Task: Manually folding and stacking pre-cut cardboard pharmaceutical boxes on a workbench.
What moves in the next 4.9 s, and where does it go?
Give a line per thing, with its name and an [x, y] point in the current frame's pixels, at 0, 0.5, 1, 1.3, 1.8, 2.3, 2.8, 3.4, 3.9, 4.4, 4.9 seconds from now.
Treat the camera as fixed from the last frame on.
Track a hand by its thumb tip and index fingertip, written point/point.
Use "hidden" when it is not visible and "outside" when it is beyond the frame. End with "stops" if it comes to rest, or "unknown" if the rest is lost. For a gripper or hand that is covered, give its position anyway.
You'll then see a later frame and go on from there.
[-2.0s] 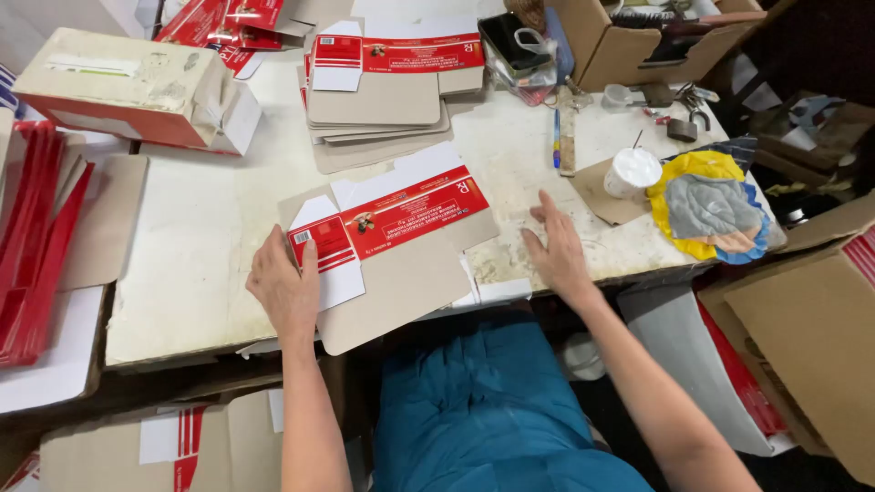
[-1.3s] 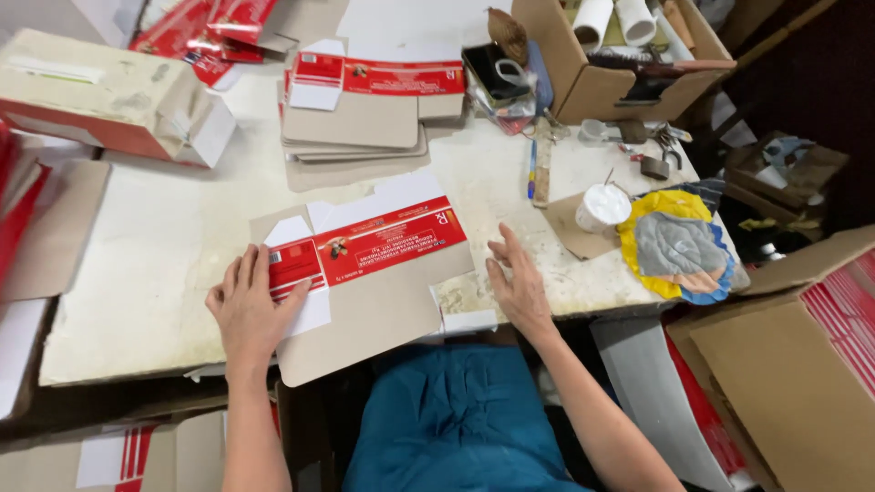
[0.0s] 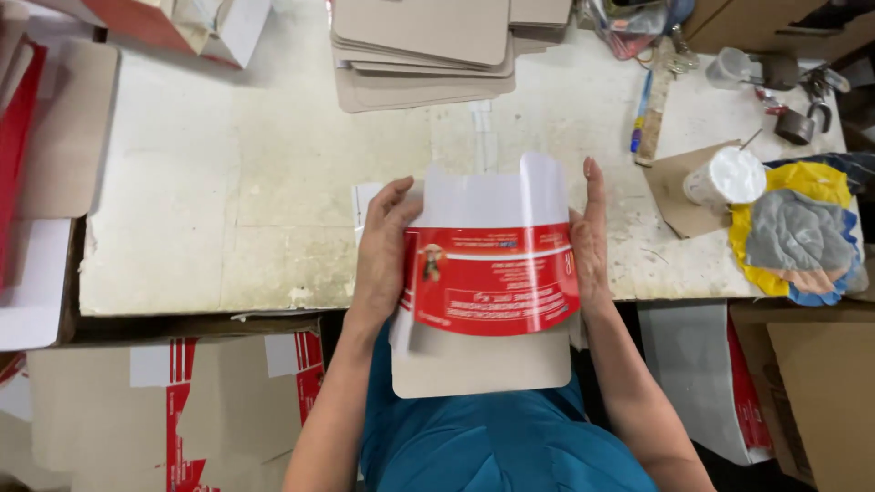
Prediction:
red and white flat cardboard box: [485, 280] [481, 273] [480, 259] [476, 260] [501, 267] [491, 265] [492, 269] [497, 268] [479, 265] [475, 280] [515, 289]
left hand: [388, 214]/[419, 199] [385, 257]/[372, 222] [387, 255]/[349, 194] [389, 254]/[352, 193] [429, 259]/[412, 212] [443, 276]/[403, 219] [442, 276]/[401, 221] [448, 265]/[403, 241] [466, 185]/[482, 123] [487, 255]/[471, 254] [540, 245]/[526, 250]
right hand: [583, 228]/[591, 168] [555, 244]/[613, 178] [577, 243]/[666, 166] [586, 248]/[647, 160] [624, 217]/[645, 169] [692, 199]/[696, 161] [618, 209]/[601, 201] [441, 212]/[409, 202] [556, 210]/[627, 160] [509, 242]/[497, 141] [475, 215]/[431, 148]

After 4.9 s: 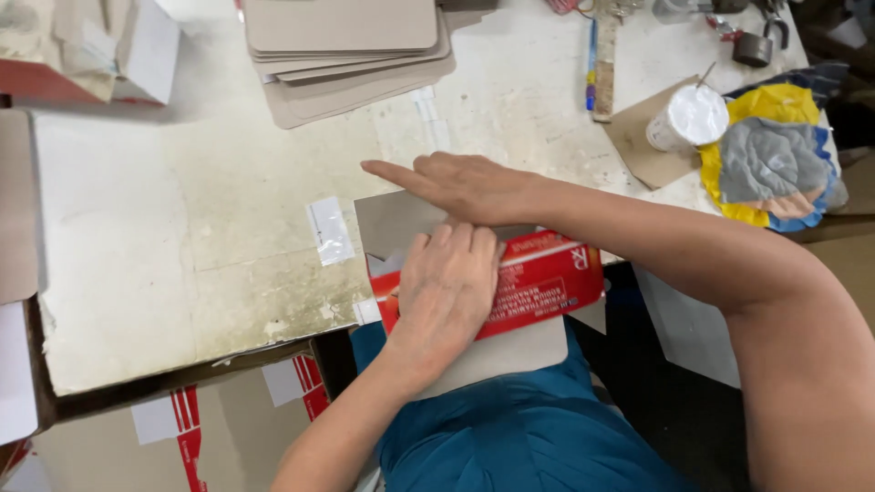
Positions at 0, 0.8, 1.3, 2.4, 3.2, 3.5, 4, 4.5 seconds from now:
red and white flat cardboard box: [481, 294] [459, 295] [436, 294] [426, 297] [470, 373] [303, 272] stops
red and white flat cardboard box: [342, 22] [342, 22] [342, 22] outside [470, 238] [517, 251] [518, 253] [484, 270]
left hand: [497, 248]/[484, 254] [432, 258]/[422, 264] [464, 269]/[445, 215] [429, 255]/[397, 205] [344, 241]/[317, 194] [348, 246]/[325, 197] [407, 249]/[354, 180] [373, 233]/[368, 186]
right hand: [432, 219]/[369, 160] [532, 182]/[541, 124] [459, 220]/[451, 173] [388, 66]/[346, 13] [662, 171]/[773, 89] [674, 171]/[773, 114] [655, 175]/outside [515, 206]/[579, 112]

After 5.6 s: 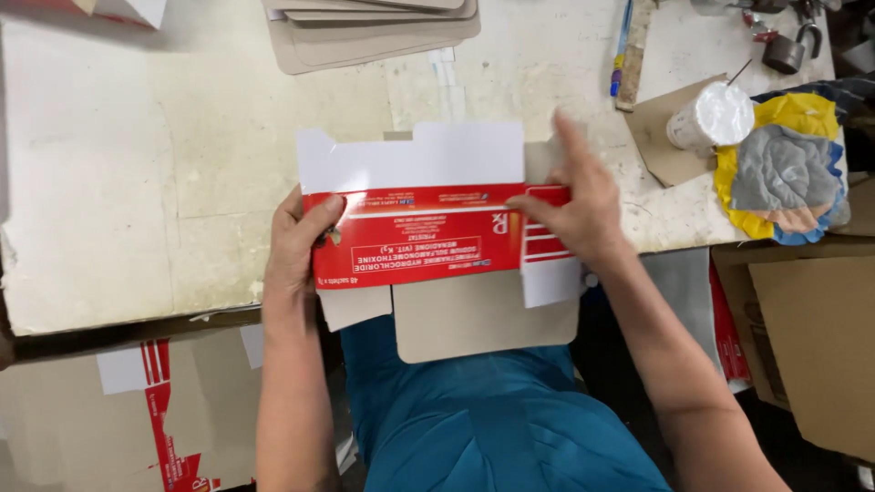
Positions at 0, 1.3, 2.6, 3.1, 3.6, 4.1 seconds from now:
red and white flat cardboard box: [444, 239] [462, 257] [467, 261] [481, 272] [500, 286] [464, 265]
left hand: [317, 192]/[332, 175] [413, 267]/[351, 208] [444, 172]/[467, 106] [487, 265]/[467, 257] [508, 242]/[493, 228] [421, 205]/[407, 193]
right hand: [518, 199]/[572, 112] [602, 180]/[574, 166] [562, 213]/[650, 166] [523, 251]/[511, 154] [480, 219]/[442, 112] [527, 185]/[538, 134]

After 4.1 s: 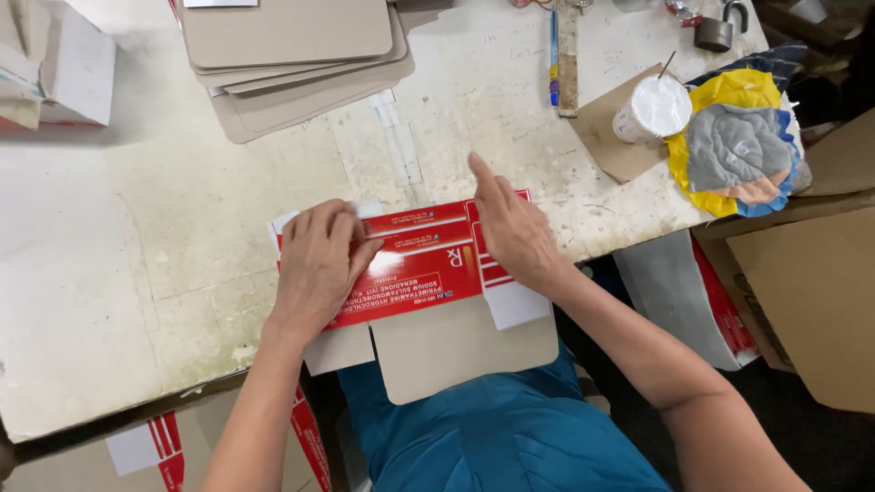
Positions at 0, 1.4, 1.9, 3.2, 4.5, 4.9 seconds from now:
red and white flat cardboard box: [424, 298] [429, 285] [435, 283] [402, 208] stops
red and white flat cardboard box: [287, 27] [339, 39] [349, 21] [491, 231] [448, 262] [448, 256]
left hand: [379, 241]/[364, 231] [421, 244]/[388, 197] [422, 245]/[389, 199] [326, 233]/[328, 196] [404, 288]/[322, 233] [402, 289]/[322, 235]
right hand: [483, 203]/[482, 154] [373, 148]/[311, 76] [302, 65]/[235, 15] [568, 193]/[625, 73] [564, 154]/[574, 105] [643, 136]/[640, 91]

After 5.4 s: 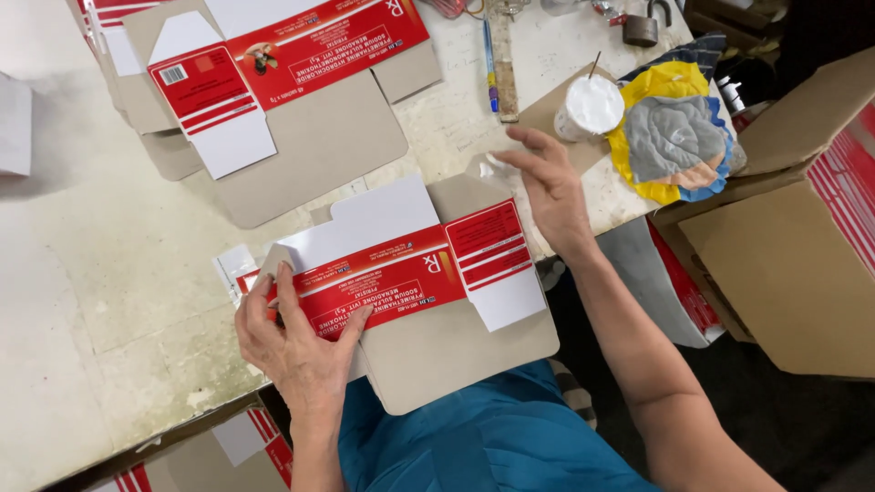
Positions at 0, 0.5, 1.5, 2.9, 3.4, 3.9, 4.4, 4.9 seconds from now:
red and white flat cardboard box: [413, 284] [406, 291] [382, 316] [377, 318] stops
red and white flat cardboard box: [284, 85] [284, 85] [284, 85] [284, 85] [296, 80] [288, 69] [280, 64] [290, 75]
left hand: [372, 315]/[285, 274] [365, 307]/[293, 291] [358, 233]/[361, 175] [337, 270]/[301, 242] [392, 269]/[326, 215] stops
right hand: [520, 172]/[497, 156] [406, 223]/[374, 198] [478, 223]/[548, 143] [414, 207]/[401, 159] [259, 138]/[175, 122] [234, 139]/[155, 130] [239, 135]/[148, 115] [224, 120]/[139, 94]

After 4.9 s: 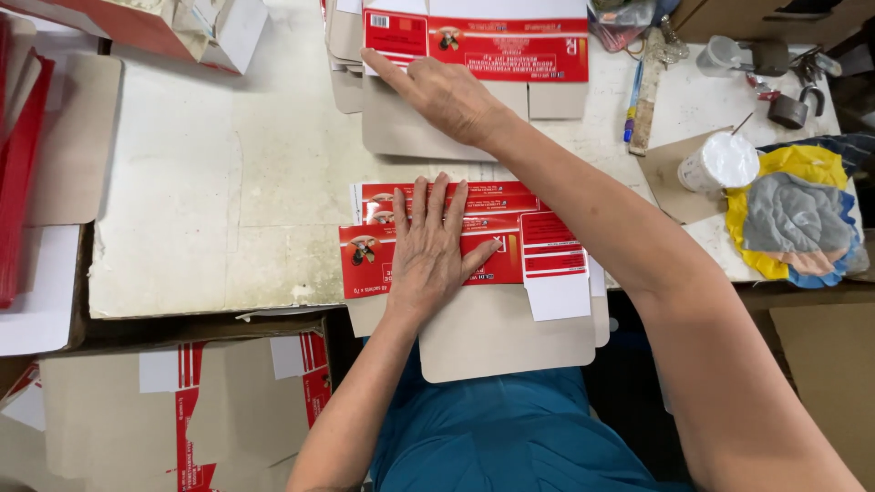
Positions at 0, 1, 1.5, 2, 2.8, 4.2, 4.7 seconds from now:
red and white flat cardboard box: [472, 284] [410, 187] stops
red and white flat cardboard box: [472, 68] [468, 234] [575, 236] [507, 285] [508, 258] [507, 266] [507, 266]
left hand: [502, 246]/[461, 186] [423, 216]/[410, 171] [439, 209]/[420, 161] [418, 241]/[445, 216] [467, 280]/[411, 209] [463, 269]/[413, 237] [469, 274]/[417, 243]
right hand: [407, 91]/[367, 52] [606, 147]/[679, 63] [733, 131]/[826, 25] [607, 233]/[635, 164] [567, 225]/[624, 154] [622, 189]/[611, 172] [477, 238]/[442, 222]

